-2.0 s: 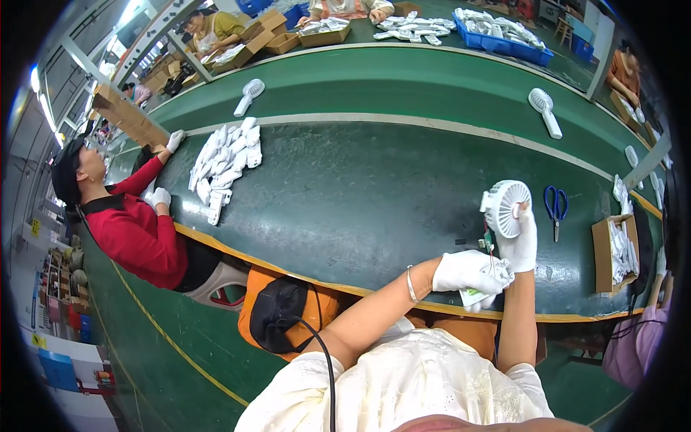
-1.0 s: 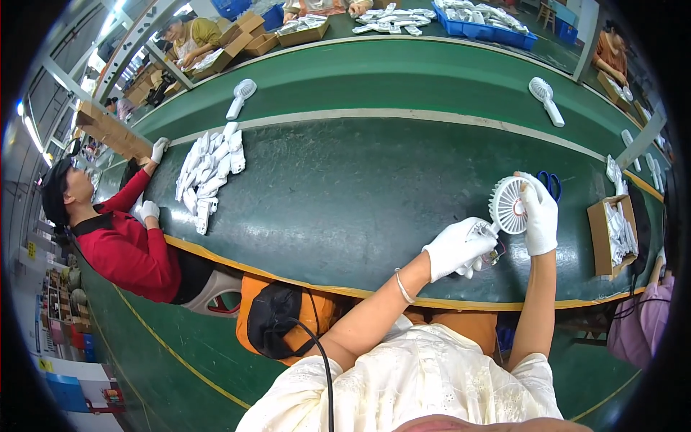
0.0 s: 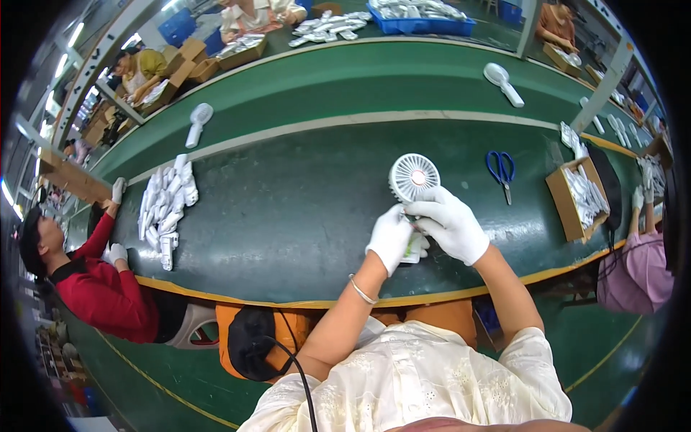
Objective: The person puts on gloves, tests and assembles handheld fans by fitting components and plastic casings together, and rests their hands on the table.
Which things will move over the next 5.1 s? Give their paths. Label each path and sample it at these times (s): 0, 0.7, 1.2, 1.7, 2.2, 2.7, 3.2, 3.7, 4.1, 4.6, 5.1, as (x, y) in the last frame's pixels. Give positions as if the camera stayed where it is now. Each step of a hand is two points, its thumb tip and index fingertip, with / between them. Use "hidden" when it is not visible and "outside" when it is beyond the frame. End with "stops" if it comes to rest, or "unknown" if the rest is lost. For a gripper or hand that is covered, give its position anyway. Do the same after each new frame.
white handheld fan: (415, 191) (417, 195) (411, 193) (408, 196) (407, 195) (410, 196) (411, 198) (399, 193) (393, 191) (403, 189) (413, 194)
left hand: (412, 217)/(420, 212) (419, 219)/(428, 219) (412, 209)/(424, 214) (412, 211)/(422, 214) (405, 199)/(422, 213) (403, 203)/(421, 212) (398, 200)/(419, 202) (409, 205)/(419, 210) (401, 202)/(411, 199) (417, 215)/(420, 197) (427, 225)/(433, 204)
right hand: (423, 225)/(410, 210) (432, 221)/(421, 209) (427, 215)/(417, 203) (423, 215)/(418, 200) (426, 216)/(416, 204) (424, 217)/(412, 208) (420, 232)/(408, 222) (432, 220)/(428, 203) (420, 232)/(414, 222) (441, 204)/(432, 196) (438, 210)/(431, 214)

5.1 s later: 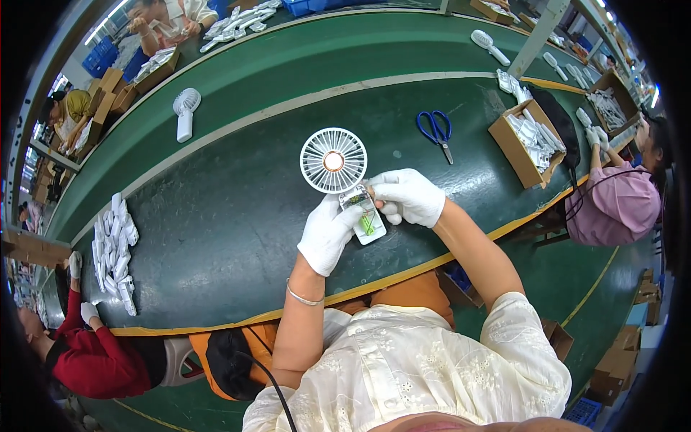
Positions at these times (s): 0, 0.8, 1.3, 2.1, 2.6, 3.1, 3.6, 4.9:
white handheld fan: (339, 179) (338, 183) (333, 179) (310, 172) (313, 170) (320, 170) (302, 186) (338, 169)
white plastic handle cover: hidden hidden hidden (387, 179) (364, 188) (348, 196) (338, 208) (366, 210)
left hand: (361, 209)/(364, 184) (355, 212)/(353, 193) (359, 204)/(358, 188) (335, 193)/(332, 177) (337, 195)/(332, 180) (338, 200)/(340, 177) (325, 194)/(325, 178) (348, 206)/(360, 179)
right hand: (371, 190)/(365, 195) (366, 203)/(370, 191) (517, 123)/(532, 125) (405, 190)/(397, 166) (369, 202)/(364, 170) (350, 211)/(348, 179) (361, 219)/(347, 203) (374, 215)/(354, 227)

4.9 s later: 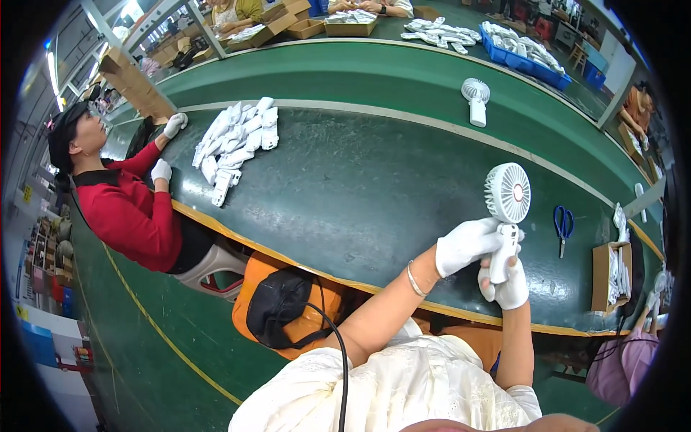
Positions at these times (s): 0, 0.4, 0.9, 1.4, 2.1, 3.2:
white handheld fan: (507, 210) (488, 200) (492, 206) (491, 202) (465, 191) (475, 213)
white plastic handle cover: (504, 252) (485, 232) (493, 246) (488, 233) (478, 207) (526, 234)
left hand: (506, 240)/(516, 227) (498, 234)/(497, 215) (493, 218)/(499, 226) (496, 228)/(499, 217) (472, 198)/(482, 200) (473, 217)/(486, 222)
right hand: (512, 258)/(484, 260) (472, 245)/(473, 231) (486, 248)/(474, 242) (483, 245)/(488, 236) (468, 219)/(483, 205) (488, 240)/(487, 234)

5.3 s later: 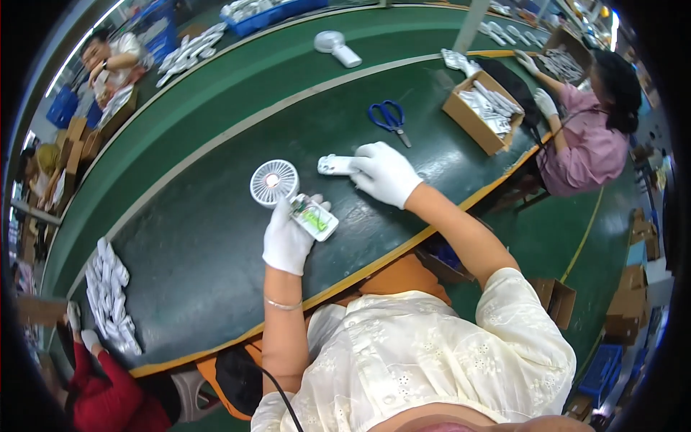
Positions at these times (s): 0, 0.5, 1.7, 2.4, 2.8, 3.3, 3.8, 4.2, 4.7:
white handheld fan: (283, 194) (272, 196) (266, 198) (257, 196) (250, 205) (276, 196) (273, 140) (270, 67) (328, 55)
white plastic handle cover: (341, 165) (336, 170) (336, 175) (291, 205) (292, 221) (308, 216) (304, 154) (281, 76) (341, 65)
left hand: (277, 201)/(300, 197) (292, 206)/(303, 197) (281, 204)/(295, 195) (292, 204)/(299, 194) (284, 212)/(287, 195) (309, 217)/(307, 193) (283, 201)/(294, 190) (285, 202)/(296, 191) (292, 200)/(301, 189)
right hand: (353, 177)/(355, 169) (336, 179)/(330, 174) (346, 186)/(340, 165) (308, 223)/(300, 200) (325, 225)/(316, 217) (320, 234)/(323, 243) (317, 157)/(319, 155) (290, 90)/(286, 69) (335, 182)/(321, 176)

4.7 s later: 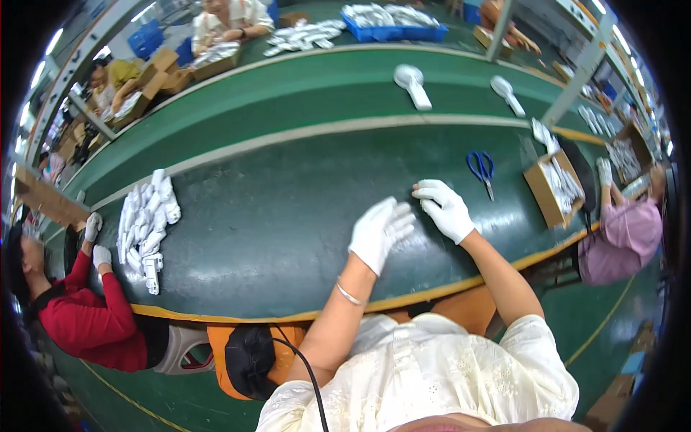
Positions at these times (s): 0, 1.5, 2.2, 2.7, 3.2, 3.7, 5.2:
left hand: (388, 205)/(396, 199) (370, 189)/(381, 183) (383, 188)/(393, 184) (394, 187)/(402, 183) (396, 187)/(404, 185) (396, 186)/(405, 184) (394, 194)/(400, 190)
right hand: (426, 204)/(417, 194) (480, 238)/(478, 233) stops

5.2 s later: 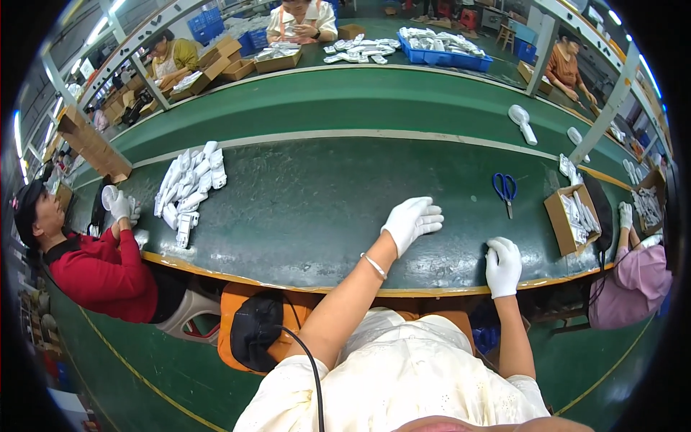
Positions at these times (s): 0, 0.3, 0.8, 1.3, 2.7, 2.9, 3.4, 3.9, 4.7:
left hand: (426, 200)/(432, 199) (448, 213)/(450, 204) (434, 223)/(442, 216) stops
right hand: (493, 247)/(492, 243) (441, 195)/(435, 187) (423, 200)/(414, 198) stops

